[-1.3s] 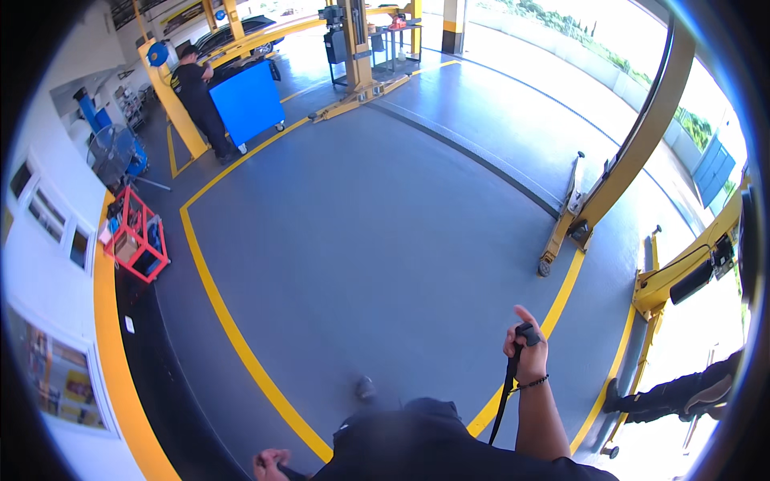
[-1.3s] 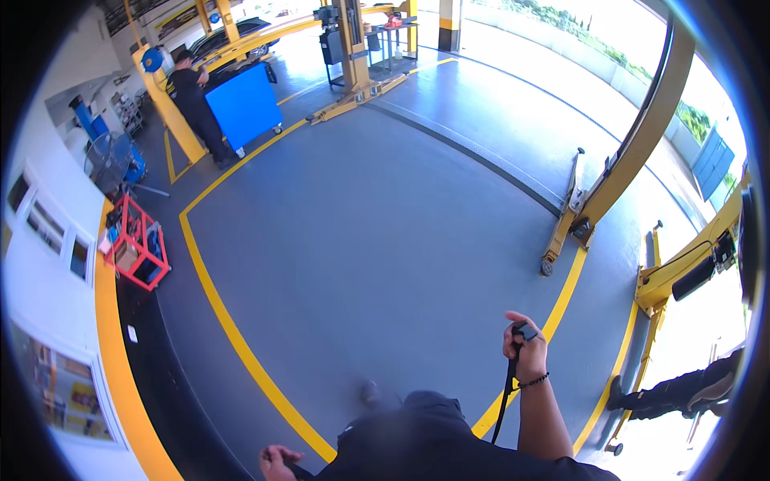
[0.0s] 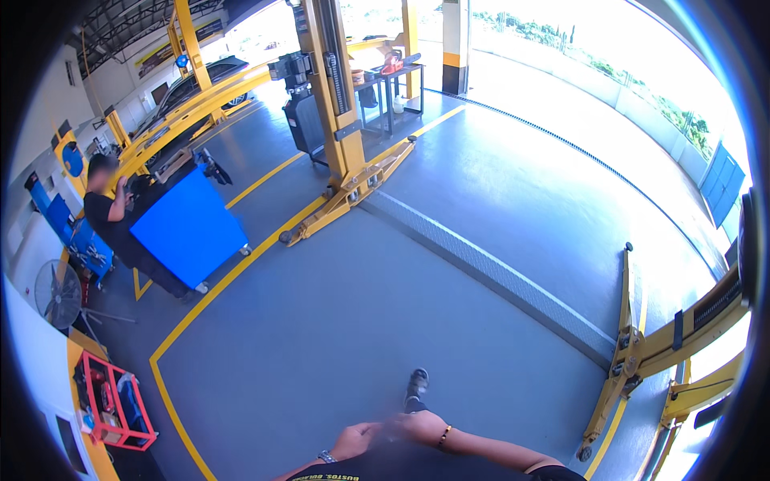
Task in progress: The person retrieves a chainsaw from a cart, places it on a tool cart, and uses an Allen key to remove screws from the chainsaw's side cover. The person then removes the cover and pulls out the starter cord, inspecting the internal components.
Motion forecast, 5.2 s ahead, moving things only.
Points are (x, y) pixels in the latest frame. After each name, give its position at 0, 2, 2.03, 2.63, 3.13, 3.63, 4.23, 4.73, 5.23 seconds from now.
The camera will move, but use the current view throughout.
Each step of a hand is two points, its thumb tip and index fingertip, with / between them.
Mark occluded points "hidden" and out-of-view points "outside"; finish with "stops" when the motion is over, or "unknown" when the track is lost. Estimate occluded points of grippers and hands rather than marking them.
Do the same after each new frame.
left hand: (377, 424)/(378, 424) (432, 113)/(431, 119) (433, 112)/(431, 117) (438, 89)/(437, 93) (433, 81)/(433, 86) (422, 79)/(422, 83) (420, 82)/(421, 86) (426, 89)/(424, 91) (420, 84)/(419, 87)
right hand: (398, 429)/(392, 425) (440, 112)/(440, 119) (439, 112)/(440, 118) (447, 93)/(449, 98) (435, 80)/(433, 82) (421, 74)/(419, 76) (419, 77)/(419, 79) (416, 81)/(417, 84) (414, 87)/(416, 90)

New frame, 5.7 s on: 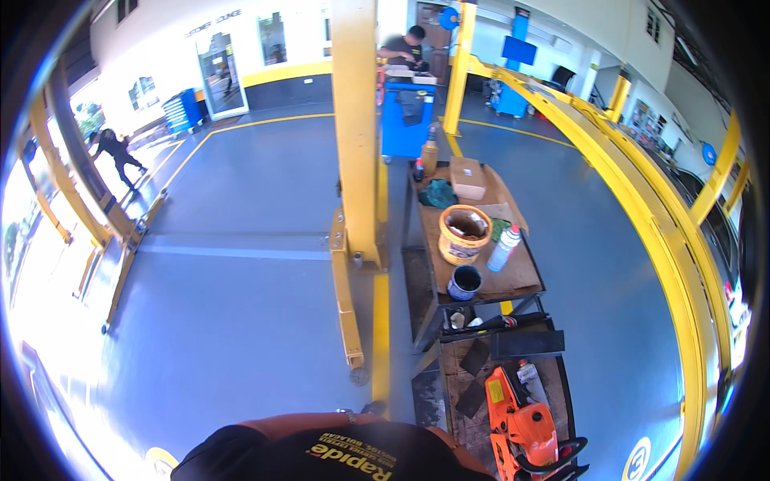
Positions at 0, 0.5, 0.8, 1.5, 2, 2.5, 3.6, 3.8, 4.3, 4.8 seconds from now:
orange chainsaw: (529, 437) (529, 437) (529, 437) (521, 438) (504, 464) (534, 466) (195, 372) (183, 353) (188, 317) (193, 253)
left hand: (386, 432)/(392, 432) (393, 430)/(395, 433) (380, 426)/(378, 428) (408, 429)/(410, 425) (404, 441)/(405, 437) (393, 388)/(408, 394) (243, 419)/(257, 417) (226, 397)/(237, 396) (188, 383)/(190, 389) (153, 285)/(158, 294)
right hand: (409, 440)/(406, 436) (425, 457)/(422, 449) (412, 458)/(410, 454) (541, 448)/(538, 451) outside outside (167, 445)/(145, 431) (151, 404)/(138, 390) (164, 304)/(169, 301) (180, 234)/(182, 238)

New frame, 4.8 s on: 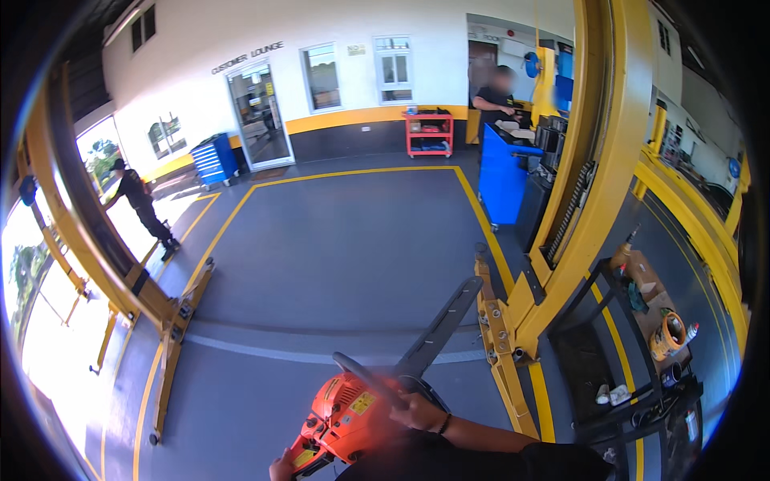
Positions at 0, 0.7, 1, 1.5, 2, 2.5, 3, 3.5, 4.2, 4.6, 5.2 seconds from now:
orange chainsaw: (365, 411) (328, 315) (309, 265) (298, 223) (272, 197) (269, 175) (251, 172) (235, 164) (213, 161) (203, 156) (210, 148)
left hand: (286, 455)/(291, 461) (269, 340)/(265, 330) (256, 277)/(254, 279) (253, 237)/(254, 229) (236, 213)/(231, 215) (235, 175)/(234, 181) (225, 182)/(226, 185) (209, 179)/(209, 182) (198, 168)/(198, 173) (203, 163)/(203, 164) (198, 160)/(197, 161)
right hand: (388, 418)/(393, 421) (326, 270)/(331, 276) (311, 224)/(311, 230) (300, 187)/(305, 187) (274, 167)/(275, 170) (269, 156)/(271, 155) (251, 152)/(252, 151) (236, 147)/(236, 147) (210, 143)/(211, 143) (199, 139)/(199, 139) (203, 141)/(203, 139)

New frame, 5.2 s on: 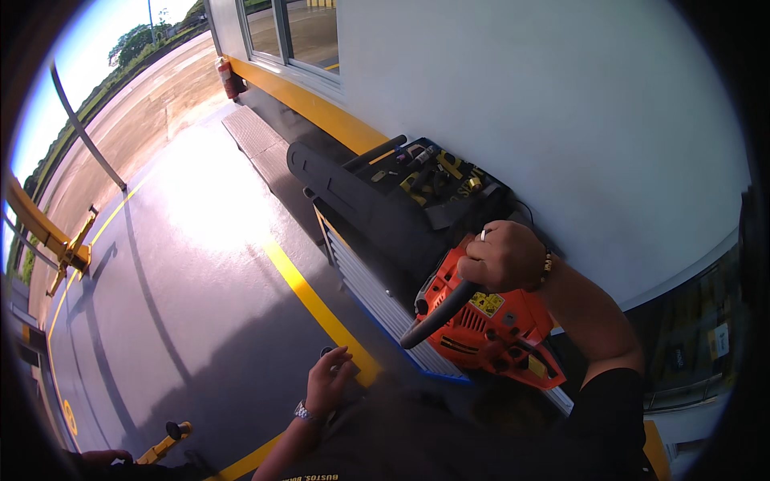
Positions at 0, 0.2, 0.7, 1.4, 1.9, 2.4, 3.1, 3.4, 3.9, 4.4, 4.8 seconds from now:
orange chainsaw: (469, 307) (475, 306) (485, 313) (460, 329) (478, 327) (488, 316) (486, 293) (488, 278) (475, 262) stops
black fender cover with yellow lettering: (436, 192) (436, 192) (462, 217) (449, 212) (445, 212) (450, 222) (450, 195) (447, 198) (442, 187) stops
smartphone: (450, 213) (450, 213) (463, 223) (497, 179) (451, 165) (466, 194) (460, 174) stops
left hand: (351, 365)/(348, 349) (356, 302)/(359, 288) (457, 240)/(476, 206) (475, 184)/(508, 162) (431, 173)/(466, 159) (449, 192)/(486, 195) (378, 251)/(422, 229) (378, 260)/(425, 237) (367, 231)/(412, 215) (367, 243)/(387, 232) (340, 295)/(346, 300)
right hand: (472, 270)/(485, 266) (488, 274)/(499, 272) (465, 320)/(483, 280) (422, 351)/(427, 334) (487, 314)/(475, 324) (453, 317)/(468, 325) (470, 281)/(479, 288) (469, 263)/(474, 266) (460, 219)/(460, 226) (389, 295)/(407, 292) (426, 347)/(416, 355)

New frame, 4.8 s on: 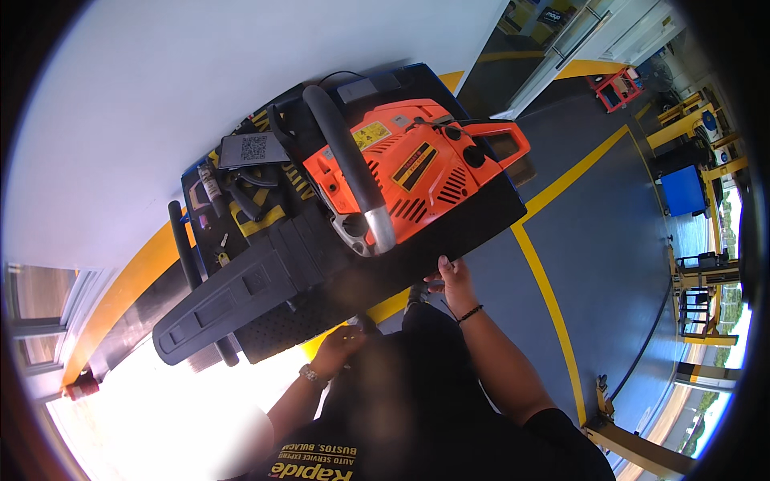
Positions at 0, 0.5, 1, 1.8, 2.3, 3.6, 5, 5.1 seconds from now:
tool drawer with hammer and screwdrivers: hidden (363, 288) (381, 270) (397, 318) (374, 284) hidden hidden hidden
tool drawer with pliers and hex keys: hidden (387, 298) (387, 298) (387, 298) (374, 281) (419, 337) (431, 296) (431, 296)
Allen key set in blue holder: hidden hidden hidden hidden hidden (456, 269) (507, 286) (515, 285)
left hand: (356, 336)/(358, 328) (365, 304)/(358, 297) (343, 292)/(355, 280) (408, 371)/(407, 376) (316, 296)/(318, 277) (446, 376)/(436, 364) (494, 336)/(489, 292) (499, 330)/(493, 285)
right hand: (442, 256)/(439, 264) (444, 320)/(440, 326) (537, 359)/(539, 354) (480, 320)/(478, 335) (491, 286)/(491, 288) (440, 294)/(448, 282) (511, 303)/(511, 277) (513, 299)/(513, 271)

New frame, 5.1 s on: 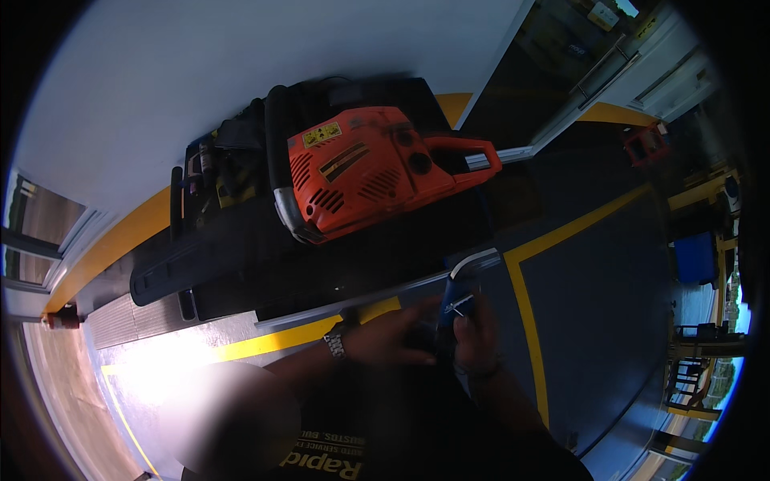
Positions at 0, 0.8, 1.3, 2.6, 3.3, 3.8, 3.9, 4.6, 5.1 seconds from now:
Allen key set in blue holder: (455, 307) (456, 206) (423, 239) (430, 225) (431, 240) (435, 225) (433, 226) (390, 286) (416, 75)
left hand: (428, 351)/(434, 303) (433, 280)/(413, 262) (404, 297)/(382, 291) (408, 286)/(387, 279) (405, 293)/(386, 290) (411, 283)/(389, 274) (409, 281)/(386, 271) (336, 323)/(324, 307) (381, 80)/(366, 74)
right hand: (449, 322)/(457, 293) (493, 184)/(485, 155) (440, 216)/(440, 202) (460, 218)/(455, 196) (451, 231)/(468, 220) (455, 207)/(468, 204) (454, 207)/(468, 209) (574, 166)/(567, 164) (578, 178)/(563, 172)

